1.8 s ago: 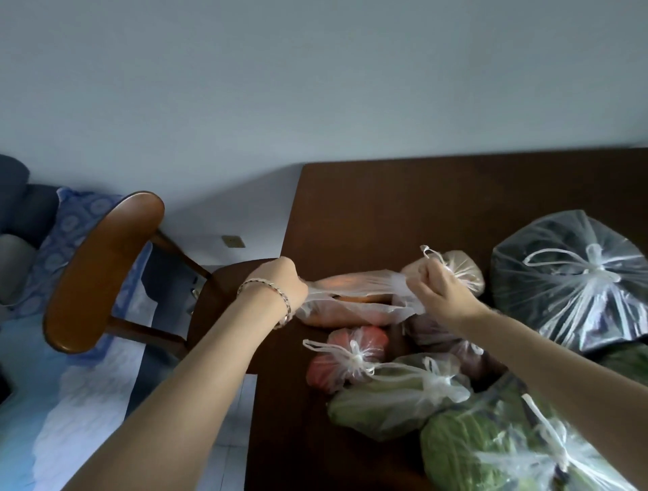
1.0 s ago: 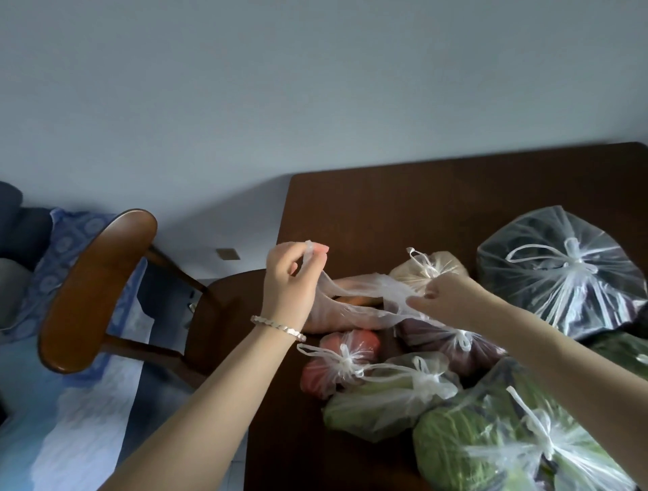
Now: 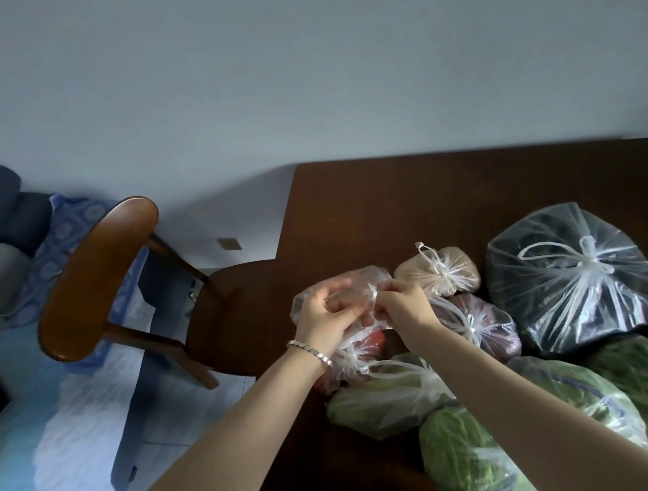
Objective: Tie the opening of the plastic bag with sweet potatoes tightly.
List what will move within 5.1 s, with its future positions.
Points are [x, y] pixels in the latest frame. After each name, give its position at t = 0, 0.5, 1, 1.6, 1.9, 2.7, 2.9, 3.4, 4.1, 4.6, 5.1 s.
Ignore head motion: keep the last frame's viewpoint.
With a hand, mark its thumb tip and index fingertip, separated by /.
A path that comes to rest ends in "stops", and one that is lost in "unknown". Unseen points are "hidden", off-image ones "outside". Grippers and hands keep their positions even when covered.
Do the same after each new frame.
clear bag of sweet potatoes: [341, 294] [345, 291] [344, 297] [346, 291] [356, 293] [346, 263] [348, 268] [351, 277] [349, 283] [344, 283] [340, 286]
left hand: [372, 300]/[354, 284] [378, 310]/[365, 309] [382, 321]/[375, 325] [370, 305]/[369, 307] [341, 282]/[344, 290] [338, 246]/[349, 271] [337, 242]/[354, 275] [342, 248]/[359, 266] [344, 275]/[342, 283] [345, 274]/[347, 281] [342, 283]/[343, 288]
right hand: [373, 303]/[376, 302] [382, 312]/[374, 307] [377, 301]/[377, 309] [375, 301]/[378, 306] [377, 276]/[370, 292] [371, 236]/[381, 249] [361, 240]/[357, 231] [352, 275]/[347, 282] [350, 273]/[343, 286] [343, 269]/[359, 264] [347, 285]/[346, 288]

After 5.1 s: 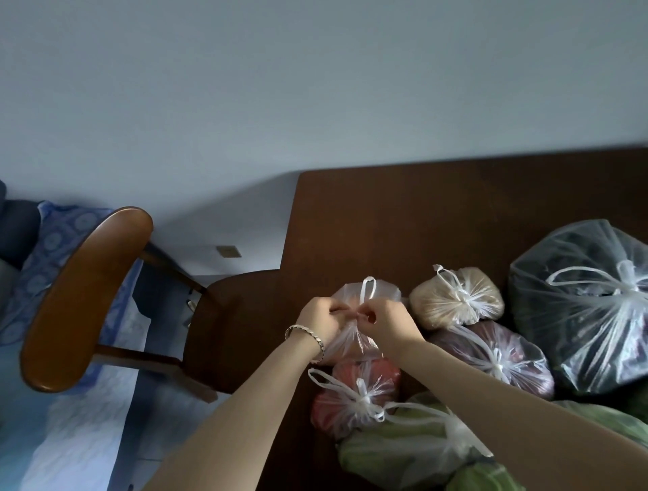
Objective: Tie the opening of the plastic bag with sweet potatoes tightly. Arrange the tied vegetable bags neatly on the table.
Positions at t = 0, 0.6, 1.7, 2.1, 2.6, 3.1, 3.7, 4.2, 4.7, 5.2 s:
clear bag of sweet potatoes: [354, 322] [358, 326] [366, 319] [370, 313] [334, 219] [327, 192] [319, 195] stops
small bag of yellow potatoes: [457, 298] [457, 298] [457, 298] [442, 299] [403, 230] [361, 185] stops
small bag of red vegetables: [354, 395] [354, 395] [354, 395] [354, 395] [354, 395] [354, 395] [354, 395] [359, 377] [356, 370] [307, 288]
bag of purple onions: [495, 361] [495, 361] [495, 361] [495, 361] [495, 361] [495, 361] [495, 361] [466, 359] [465, 357] [361, 265]
left hand: [355, 313]/[355, 319] [355, 316]/[358, 323] [355, 318]/[357, 306] [364, 302]/[356, 291] [324, 199]/[323, 202] [326, 167]/[321, 168] [368, 265]/[369, 257] [384, 409]/[366, 358] [351, 353]/[343, 353] [302, 250]/[300, 258]
right hand: [360, 315]/[359, 317] [356, 327]/[350, 320] [384, 321]/[381, 317] [462, 293]/[451, 275] [398, 210]/[406, 220] [360, 162]/[363, 166] [401, 267]/[391, 270] [481, 371]/[473, 328] [470, 345]/[460, 310] [369, 252]/[367, 245]

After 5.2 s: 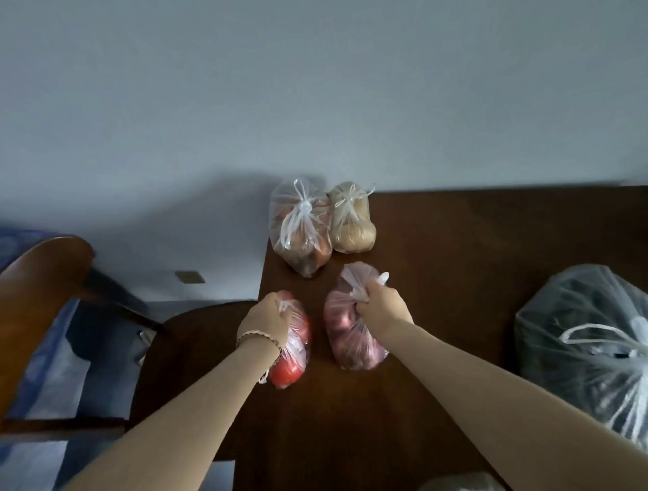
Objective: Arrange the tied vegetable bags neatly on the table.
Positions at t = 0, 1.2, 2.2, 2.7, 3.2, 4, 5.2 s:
small bag of red vegetables: [289, 342] [273, 315] stops
bag of purple onions: [354, 317] [347, 306] stops
large bag of dark vegetables: [589, 349] [590, 357] [484, 303] [411, 252] [428, 247] [446, 250] [446, 250]
bag of pale green gourds: [461, 483] [461, 483] [461, 483] [461, 483] [461, 483] outside [523, 216]
bag of green cabbages: outside outside outside outside outside outside [591, 213]
left hand: [285, 301]/[281, 309] [480, 395]/[473, 394] [527, 377]/[471, 303] [458, 298]/[408, 263] [451, 313]/[422, 284] outside [525, 156]/[528, 169]
right hand: [365, 304]/[362, 294] [591, 352]/[580, 337] [516, 270]/[524, 283] [450, 231]/[451, 227] [476, 313]/[465, 312] outside [600, 176]/[612, 180]

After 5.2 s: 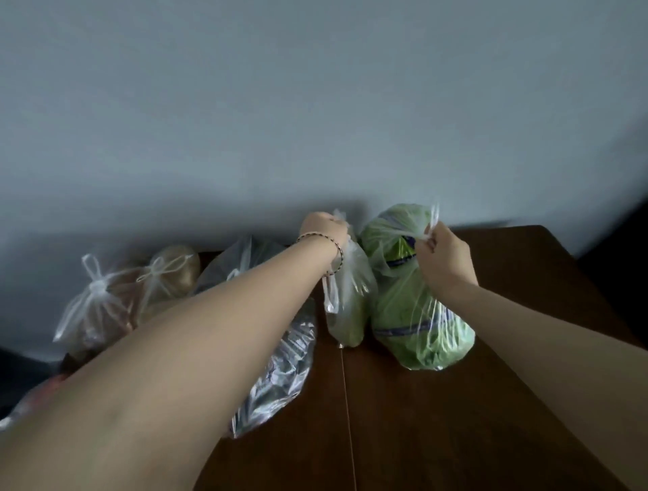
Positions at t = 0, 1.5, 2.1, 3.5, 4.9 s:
bag of pale green gourds: [348, 289] [328, 284] stops
bag of green cabbages: [413, 289] [399, 275] stops
bag of leafy greens with red bands: hidden outside outside [355, 475] outside
bag of green cucumbers: outside outside outside [372, 375] [372, 375]
left hand: [340, 219]/[350, 232] outside outside outside/[410, 474] outside
right hand: [423, 241]/[427, 251] outside outside outside unknown

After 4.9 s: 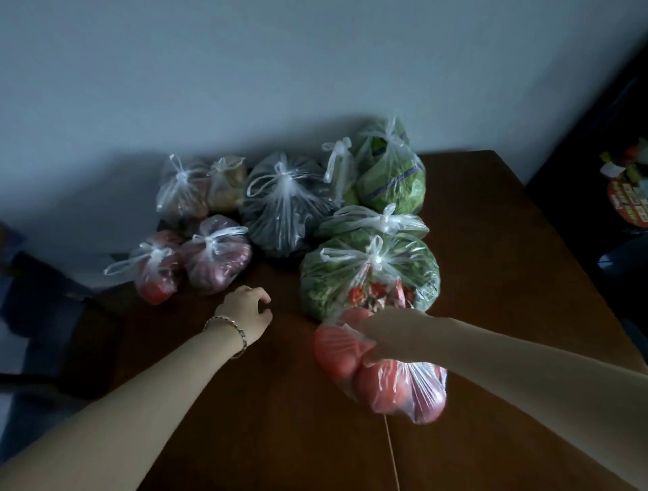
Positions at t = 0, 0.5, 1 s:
left hand: [269, 307]/[270, 298] [184, 313]/[194, 306] [226, 311]/[230, 290]

